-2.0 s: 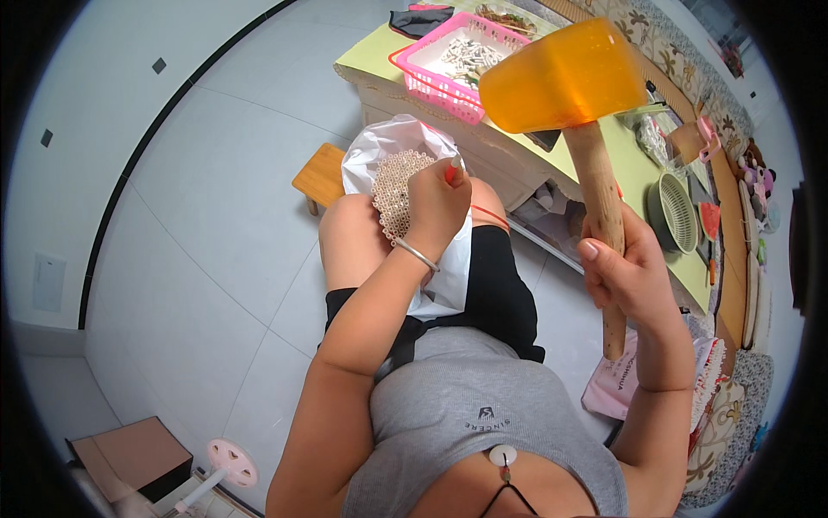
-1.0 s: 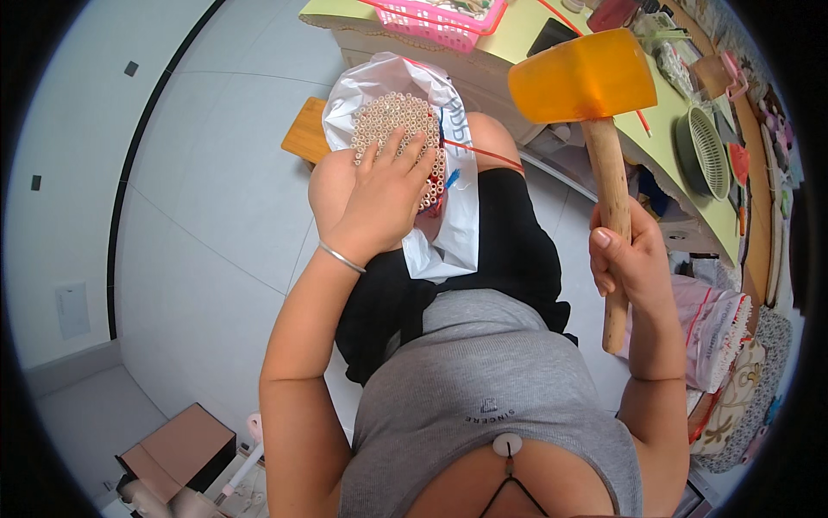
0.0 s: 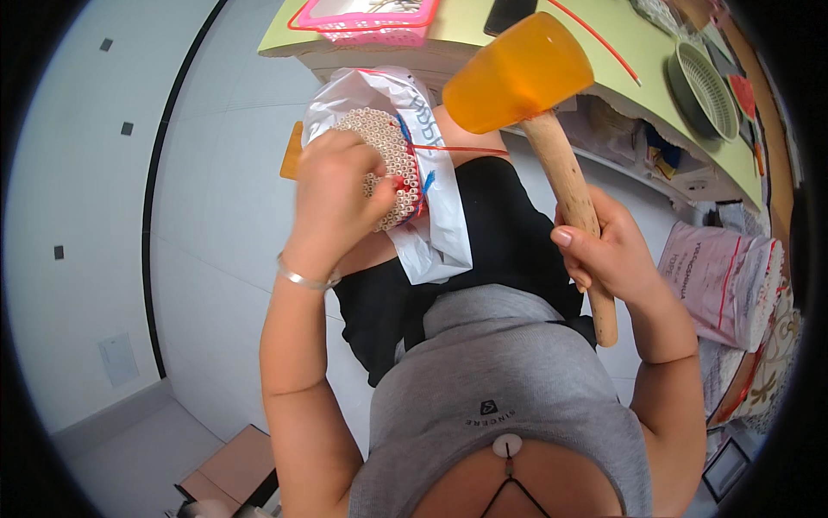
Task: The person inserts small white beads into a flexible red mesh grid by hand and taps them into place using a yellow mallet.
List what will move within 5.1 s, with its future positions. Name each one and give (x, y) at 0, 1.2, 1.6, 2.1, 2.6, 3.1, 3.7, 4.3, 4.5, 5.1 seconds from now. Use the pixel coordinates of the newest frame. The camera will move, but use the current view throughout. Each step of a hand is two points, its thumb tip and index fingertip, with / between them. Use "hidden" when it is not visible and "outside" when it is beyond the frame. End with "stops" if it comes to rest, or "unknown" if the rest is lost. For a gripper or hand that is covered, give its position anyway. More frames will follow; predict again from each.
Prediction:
yellow mallet with wooden handle: (541, 123) (540, 18) (503, 31) (544, 53) (545, 98) (543, 111) (536, 128) (522, 135) (519, 136) (521, 145)
bundle of red tubes with white tips: (378, 161) (361, 169) (361, 169) (361, 169) (365, 157) stops
red tube with white tip: (396, 184) (423, 104) (417, 109) (395, 128) hidden hidden hidden hidden hidden hidden
left hand: (379, 177)/(371, 172) (422, 127)/(420, 136) (419, 127)/(419, 126) (424, 124)/(410, 135) (400, 188)/(407, 161) (403, 184)/(401, 181) (387, 188)/(383, 187) (398, 179)/(397, 173) (400, 176)/(400, 170) (397, 183)/(397, 175)
right hand: (554, 230)/(558, 219) (585, 224)/(601, 185) (543, 197)/(558, 172) (575, 195)/(586, 188) (565, 202)/(577, 202) (562, 210)/(572, 210) (553, 223)/(557, 218) (543, 227)/(548, 223) (539, 228)/(542, 222) (540, 234)/(544, 232)

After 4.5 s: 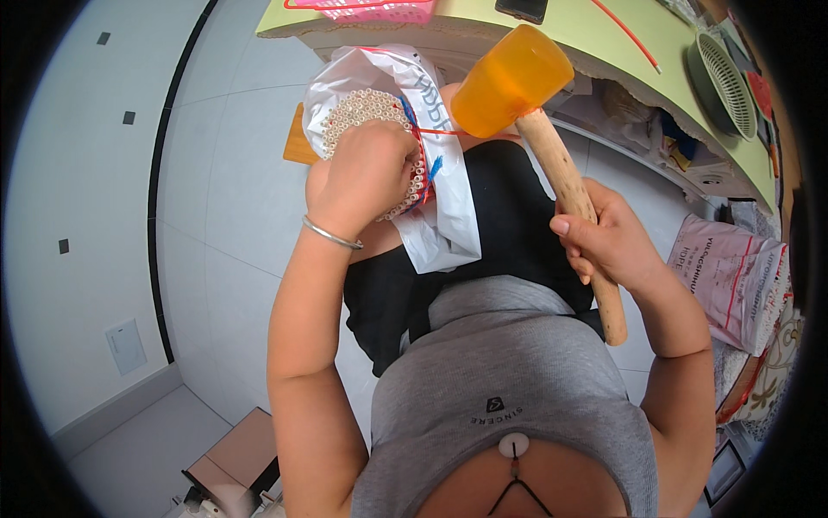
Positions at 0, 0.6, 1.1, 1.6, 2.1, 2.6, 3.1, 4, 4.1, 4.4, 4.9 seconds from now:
yellow mallet with wooden handle: (533, 120) (535, 130) (530, 130) (476, 125) (478, 126) (478, 126) (480, 125) (480, 125) (480, 125) (480, 125) (489, 127)
bundle of red tubes with white tips: (370, 136) (371, 138) (371, 142) (371, 142) (375, 145) (374, 147) (374, 151) (382, 144) (382, 145) (375, 147) (376, 152)
left hand: (404, 160)/(404, 154) (401, 167)/(401, 159) (396, 166)/(398, 158) (398, 163)/(403, 155) (395, 165)/(397, 158) (400, 165)/(403, 158) (405, 166)/(409, 156) (385, 166)/(388, 157) (389, 165)/(394, 157) (388, 180)/(401, 169) (391, 208)/(405, 192)
right hand: (552, 221)/(555, 214) (553, 228)/(557, 225) (546, 221)/(558, 221) (501, 190)/(511, 189) (497, 192)/(507, 192) (498, 192)/(506, 193) (500, 192)/(507, 192) (501, 192)/(504, 196) (502, 191)/(505, 195) (504, 193)/(507, 194) (511, 195)/(511, 196)

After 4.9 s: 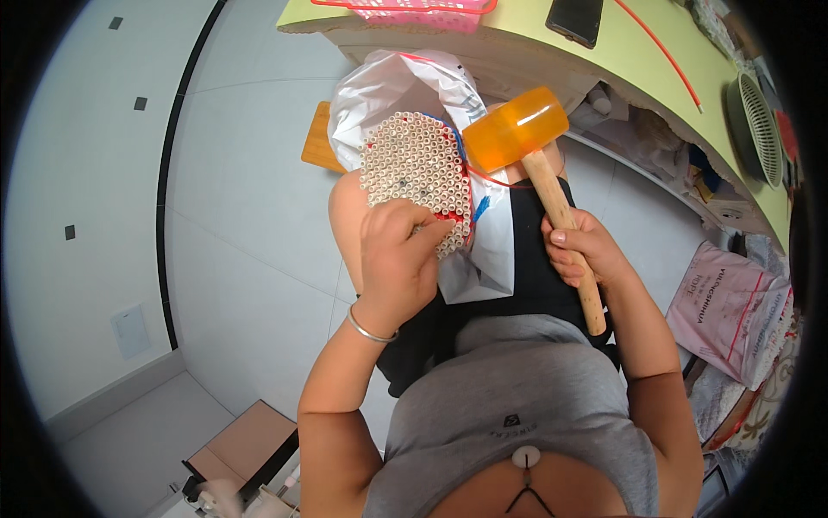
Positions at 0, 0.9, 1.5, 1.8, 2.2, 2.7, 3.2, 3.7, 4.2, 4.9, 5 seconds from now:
bundle of red tubes with white tips: (414, 177) (421, 181) (421, 181) (421, 181) (412, 192) (425, 200) stops
left hand: (427, 242)/(445, 228) (382, 143)/(389, 129) outside (433, 197)/(437, 191) (441, 235)/(458, 223) (437, 204)/(439, 193) (446, 204)/(445, 195) outside outside outside (333, 24)/(349, 15)

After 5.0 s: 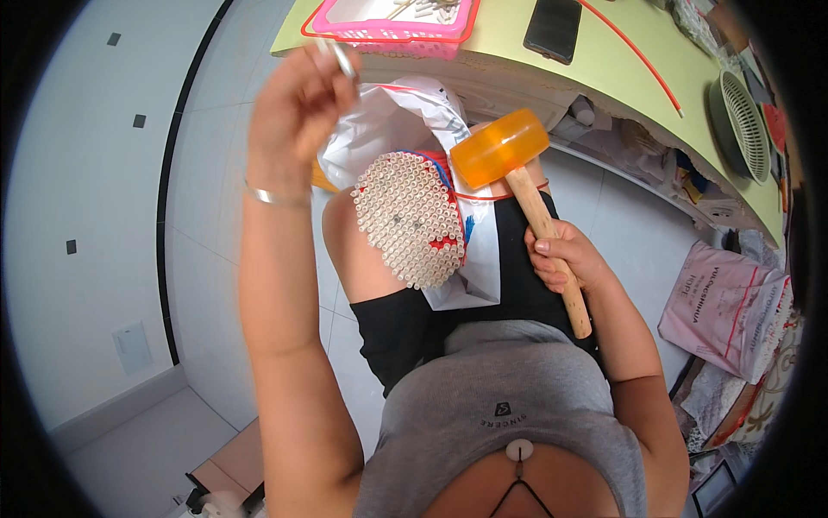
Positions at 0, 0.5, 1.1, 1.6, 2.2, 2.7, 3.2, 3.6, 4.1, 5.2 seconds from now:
yellow mallet with wooden handle: (517, 176) (517, 175) (516, 176) (520, 177) (516, 180) (516, 181) (517, 182) (515, 182) (515, 181) (450, 134)
bundle of red tubes with white tips: (409, 219) (409, 219) (409, 219) (379, 153) (385, 163) (385, 163) (385, 163) (384, 159) (384, 155) (382, 162)
small white tubular bead: (344, 61) (422, 244) (373, 271) hidden hidden (401, 180) (421, 174) hidden hidden hidden
small white tubular bead: (322, 48) (408, 240) hidden hidden (351, 174) (367, 177) (409, 181) hidden hidden (348, 200)
left hand: (318, 63)/(332, 52) (412, 247)/(414, 234) (386, 261)/(387, 259) (414, 167)/(403, 173) (366, 167)/(370, 160) (385, 169)/(388, 159) (405, 179)/(415, 167) (401, 185)/(414, 176) (415, 174)/(411, 176) (343, 203)/(359, 194)
right hand: (534, 245)/(530, 243) (536, 242)/(532, 243) (534, 244)/(531, 244) (535, 250)/(533, 248) (533, 251)/(531, 251) (534, 253)/(532, 251) (536, 251)/(533, 254) (534, 251)/(534, 254) (534, 252)/(532, 253) (501, 228)/(527, 200)

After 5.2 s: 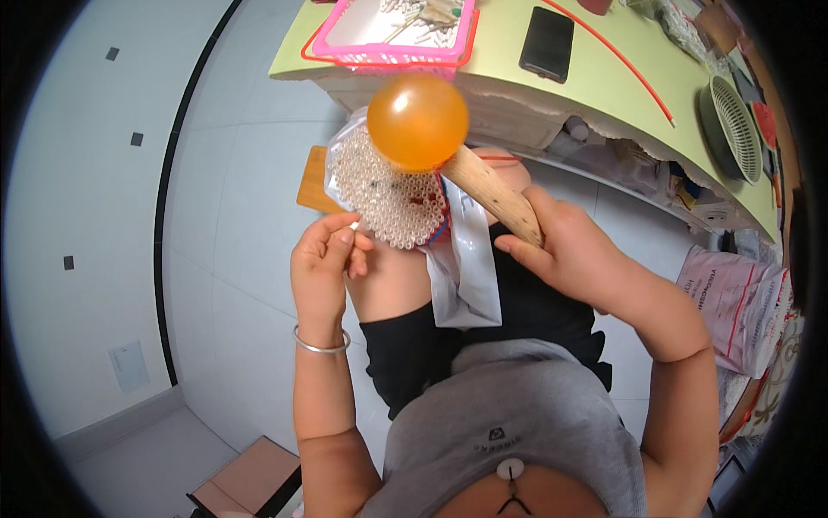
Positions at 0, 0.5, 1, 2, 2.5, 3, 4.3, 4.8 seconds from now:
yellow mallet with wooden handle: (455, 161) (537, 146) (539, 162) (527, 178) (526, 188) (521, 203) (539, 195) (532, 195)
bundle of red tubes with white tips: (388, 188) (392, 175) (388, 176) (393, 181) (393, 186) (398, 205) stops
small white tubular bead: (354, 225) hidden hidden (379, 219) hidden hidden hidden (382, 227)
left hand: (349, 228)/(365, 219) (422, 198)/(421, 193) (422, 202)/(425, 196) (366, 203)/(385, 203) (443, 242)/(429, 214) (427, 257)/(413, 236) (427, 242)/(426, 235) (389, 230)/(395, 213)
right hand: (506, 252)/(531, 224) (541, 238)/(548, 227) (542, 249)/(551, 241) (535, 260)/(540, 251) (536, 271)/(539, 262) (538, 287)/(545, 275) (547, 281)/(548, 263) (545, 281)/(546, 263)

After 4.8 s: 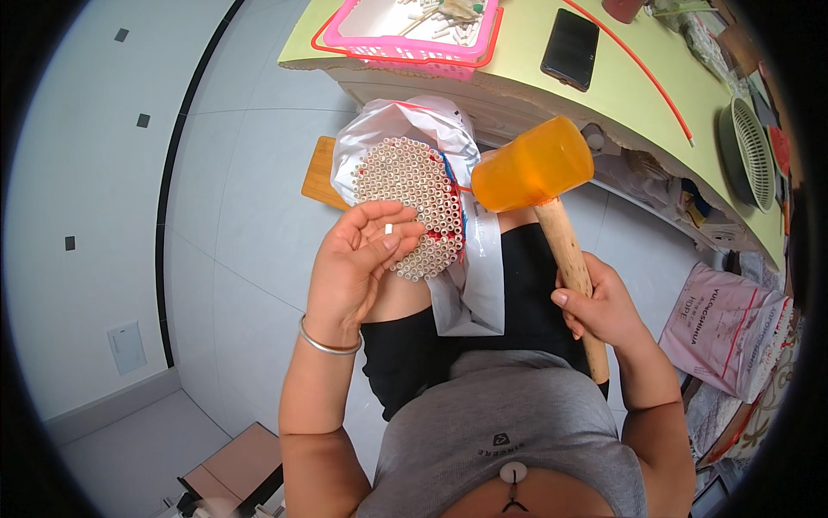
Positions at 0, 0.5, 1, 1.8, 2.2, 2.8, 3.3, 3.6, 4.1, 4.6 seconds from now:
yellow mallet with wooden handle: (547, 207) (547, 209) (576, 194) (667, 97) (666, 94) (674, 102) stops
bundle of red tubes with white tips: (409, 205) (409, 205) (409, 205) (408, 204) (405, 204) (401, 200) (422, 208) (421, 212) (429, 215) (426, 217)
blue and red tie loops: (450, 175) (450, 175) (450, 175) (450, 175) (450, 175) (451, 204) (464, 204) (462, 205) (470, 205) (436, 196)
small white tubular bead: (388, 229) (385, 237) (382, 246) hidden hidden hidden hidden hidden hidden hidden
left hand: (396, 233)/(402, 215) (409, 237)/(410, 228) (372, 239)/(379, 230) (427, 265)/(415, 248) (449, 261)/(430, 238) (339, 197)/(351, 199) (367, 174)/(371, 196) (354, 151)/(382, 160) (370, 165)/(382, 175) (377, 179)/(372, 198)
right hand: (552, 295)/(554, 276) (551, 296)/(552, 277) (567, 281)/(574, 271) (669, 149)/(683, 129) (647, 130)/(647, 125) (442, 167)/(449, 169) (442, 168)/(450, 165) (443, 175)/(448, 169) (448, 179)/(454, 167) (448, 174)/(458, 164)

